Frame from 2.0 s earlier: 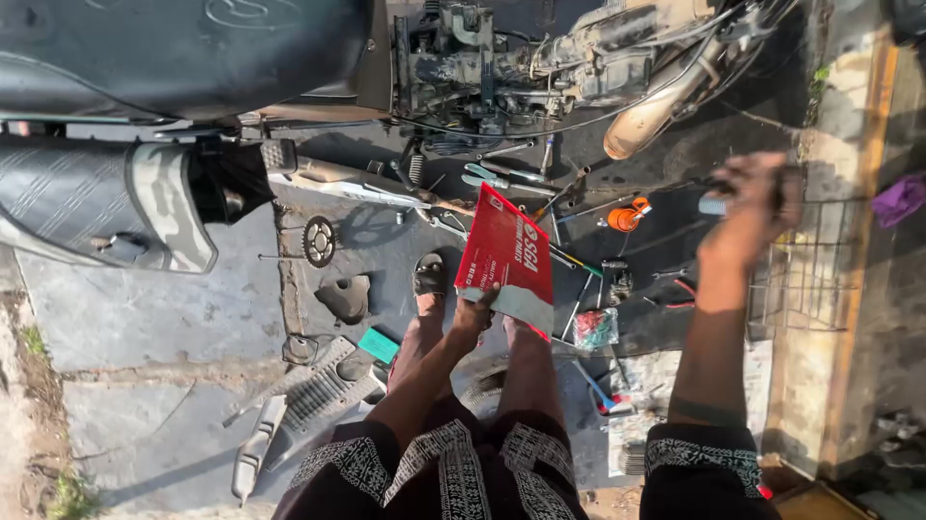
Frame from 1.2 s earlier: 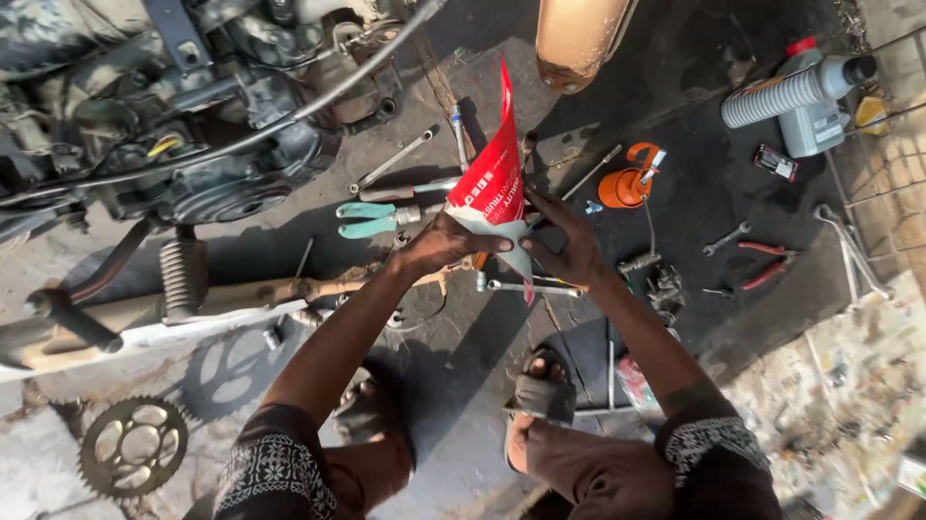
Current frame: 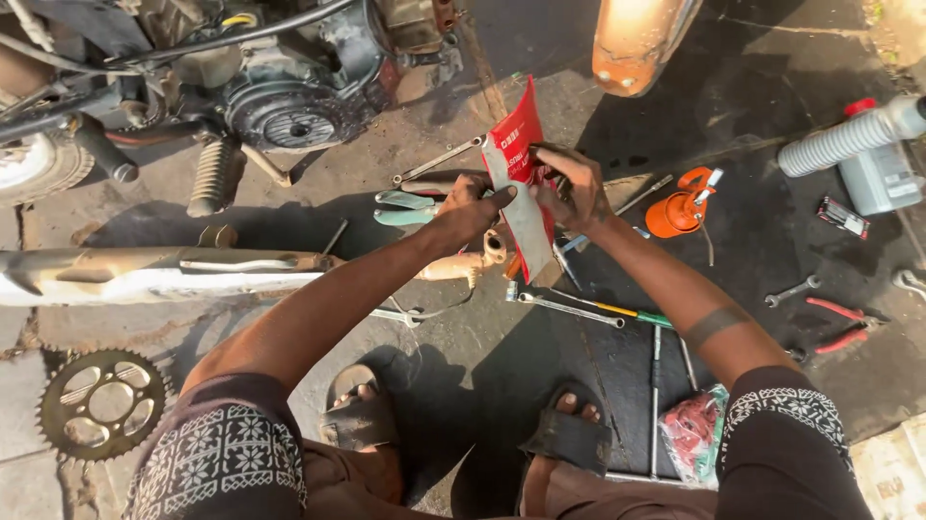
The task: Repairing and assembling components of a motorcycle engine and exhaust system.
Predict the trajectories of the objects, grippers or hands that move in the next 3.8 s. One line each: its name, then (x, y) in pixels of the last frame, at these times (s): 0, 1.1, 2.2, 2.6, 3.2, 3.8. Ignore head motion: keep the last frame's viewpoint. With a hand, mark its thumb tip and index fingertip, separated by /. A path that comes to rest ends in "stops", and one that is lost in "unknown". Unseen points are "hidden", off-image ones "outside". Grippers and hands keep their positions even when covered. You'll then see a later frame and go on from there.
red and white SGA parts packet: (521, 176) (523, 152) (581, 112) (515, 171) (470, 203) (490, 200)
left hand: (515, 189)/(511, 202) (503, 164)/(486, 158) (581, 88)/(520, 33) (560, 211)/(516, 160) (514, 263)/(501, 235) (502, 196)/(502, 183)
right hand: (536, 180)/(540, 145) (576, 153)/(592, 131) (572, 144)/(564, 130) (528, 196)/(512, 191) (534, 240)/(521, 239) (529, 236)/(532, 225)

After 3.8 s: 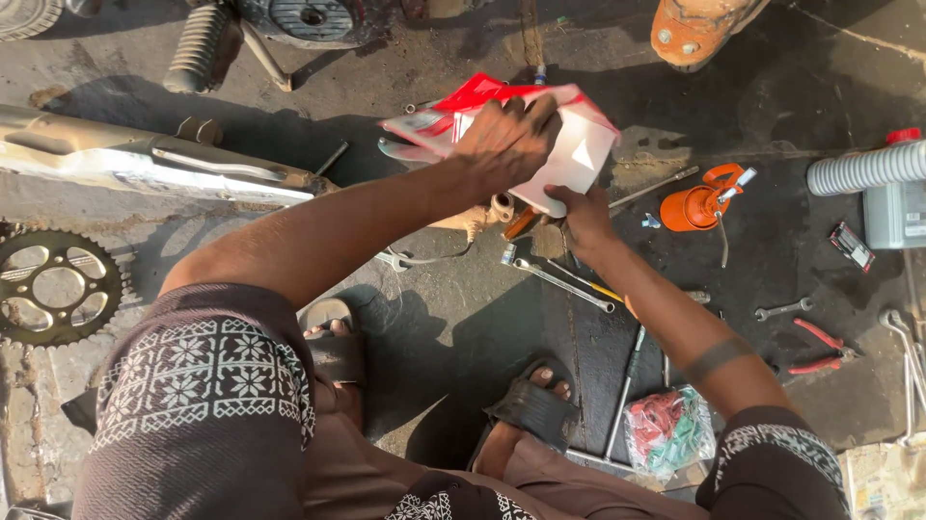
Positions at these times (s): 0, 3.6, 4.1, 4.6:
red and white SGA parts packet: (514, 142) hidden (663, 193) (800, 165)
right hand: (545, 191)/(549, 180) (182, 222)/(136, 211) (433, 35)/(418, 13) (808, 150)/(810, 132)

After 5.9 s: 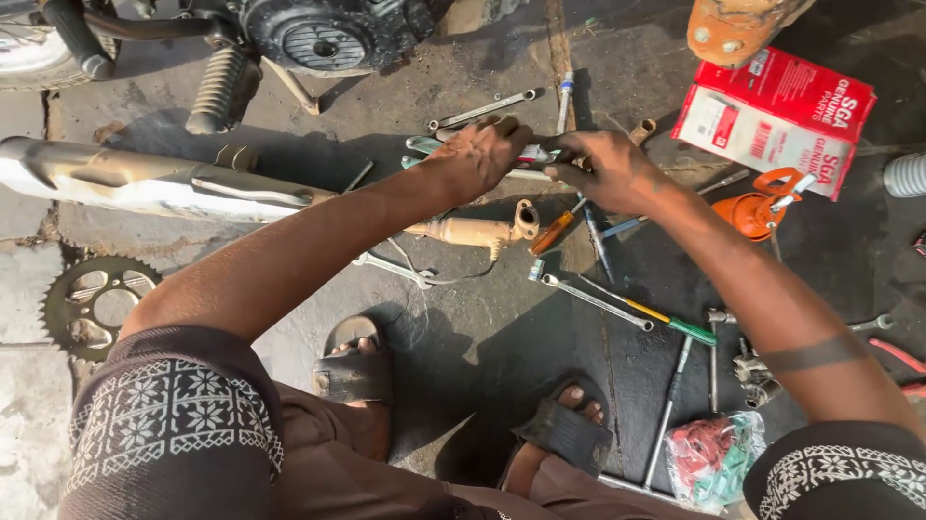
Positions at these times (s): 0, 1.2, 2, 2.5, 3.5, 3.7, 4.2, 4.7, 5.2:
small red and white sealant tube: (532, 153) (507, 149) (497, 152) (486, 138) (535, 123) (571, 107) (662, 65) (671, 98) (649, 70)
small metal exhaust gasket ring: hidden hidden hidden hidden hidden hidden (621, 47) (564, 134) (573, 138)
left hand: (509, 155)/(526, 139) (517, 154)/(524, 144) (508, 161)/(516, 141) (499, 143)/(497, 141) (552, 124)/(547, 115) (566, 82)/(559, 80) (607, 38)/(616, 46) (541, 143)/(551, 119) (552, 142)/(568, 115)
right hand: (548, 173)/(555, 163) (545, 157)/(543, 134) (526, 291)/(526, 275) (559, 207)/(555, 186) (533, 135)/(543, 108) (560, 115)/(566, 93) (652, 72)/(652, 43) (647, 102)/(637, 88) (638, 70)/(625, 70)

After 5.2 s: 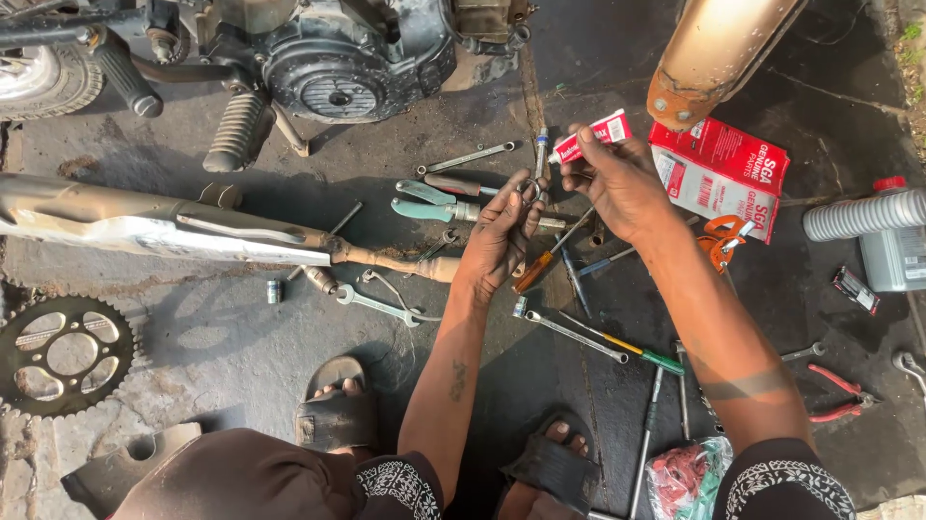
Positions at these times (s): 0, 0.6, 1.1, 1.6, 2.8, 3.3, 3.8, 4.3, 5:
small red and white sealant tube: (590, 139) (546, 162) (545, 157) (549, 154) (557, 159) (563, 158) (560, 171) (559, 172) (646, 167)
small metal exhaust gasket ring: (530, 191) (516, 189) (516, 187) (520, 187) (514, 187) (512, 187) (512, 186) (514, 187) (558, 206)
left hand: (512, 193)/(525, 172) (504, 193)/(513, 168) (507, 194)/(518, 168) (508, 195)/(519, 169) (503, 195)/(514, 171) (501, 194)/(512, 171) (504, 197)/(507, 175) (505, 198)/(508, 178) (544, 216)/(550, 195)
right hand: (582, 138)/(572, 138) (526, 173)/(527, 158) (525, 169)/(529, 163) (529, 165)/(533, 160) (536, 168)/(543, 166) (539, 169)/(545, 170) (537, 182)/(544, 183) (538, 182)/(543, 183) (622, 172)/(623, 176)

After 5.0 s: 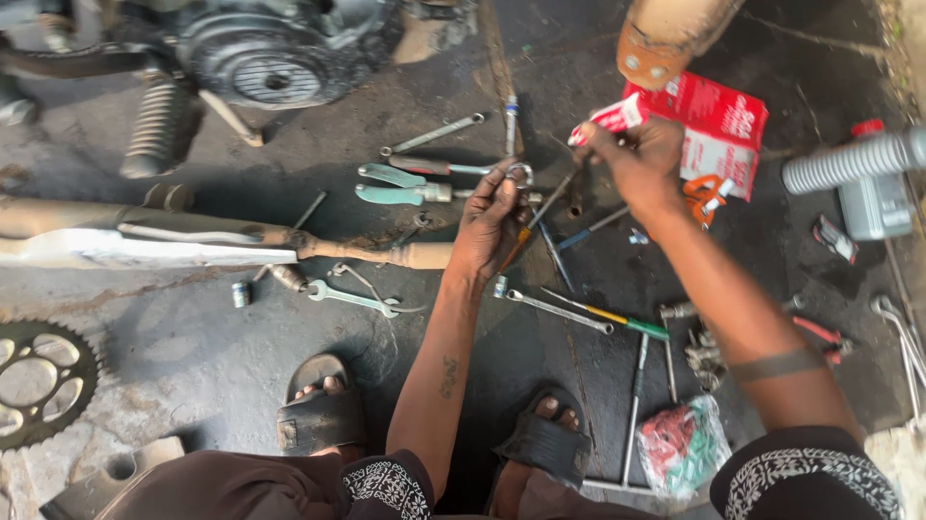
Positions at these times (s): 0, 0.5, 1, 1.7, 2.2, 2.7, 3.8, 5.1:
small red and white sealant tube: (608, 121) (675, 126) (666, 146) (539, 218) (407, 167) (447, 176) (509, 202) (558, 293)
small metal exhaust gasket ring: (518, 175) (584, 263) (572, 266) (587, 247) stops
motorcycle exhaust pipe with chrome shield: (152, 238) (152, 238) (152, 238) (152, 238) (176, 220) (167, 226) (187, 225) (187, 225)
left hand: (507, 185)/(511, 161) (585, 261)/(587, 257) (571, 254)/(567, 272) (548, 225)/(540, 192) (415, 166)/(421, 154) (460, 177)/(460, 161) (525, 210)/(515, 192) (559, 294)/(560, 279)
right hand: (583, 129)/(585, 133) (648, 129)/(652, 130) (643, 149)/(644, 153) (547, 193)/(540, 207) (501, 260)/(513, 251) (459, 274)/(452, 259) (524, 181)/(549, 199) (577, 282)/(588, 288)

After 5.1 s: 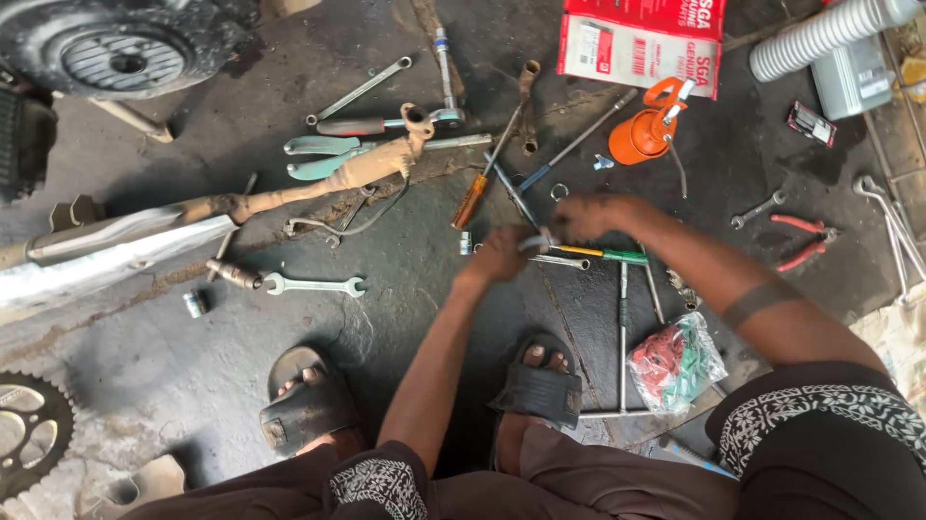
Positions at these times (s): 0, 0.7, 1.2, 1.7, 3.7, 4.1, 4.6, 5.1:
small red and white sealant tube: (532, 243) (568, 294) stops
small metal exhaust gasket ring: (558, 192) (559, 197) (575, 178) (536, 122) hidden hidden hidden hidden
left hand: (533, 245)/(532, 228) (532, 216)/(538, 211) (547, 194)/(552, 185) (520, 141)/(520, 133) outside outside outside outside
right hand: (550, 229)/(562, 233) (580, 212)/(580, 203) (564, 199)/(564, 176) (531, 141)/(525, 109) outside outside outside (308, 4)/outside

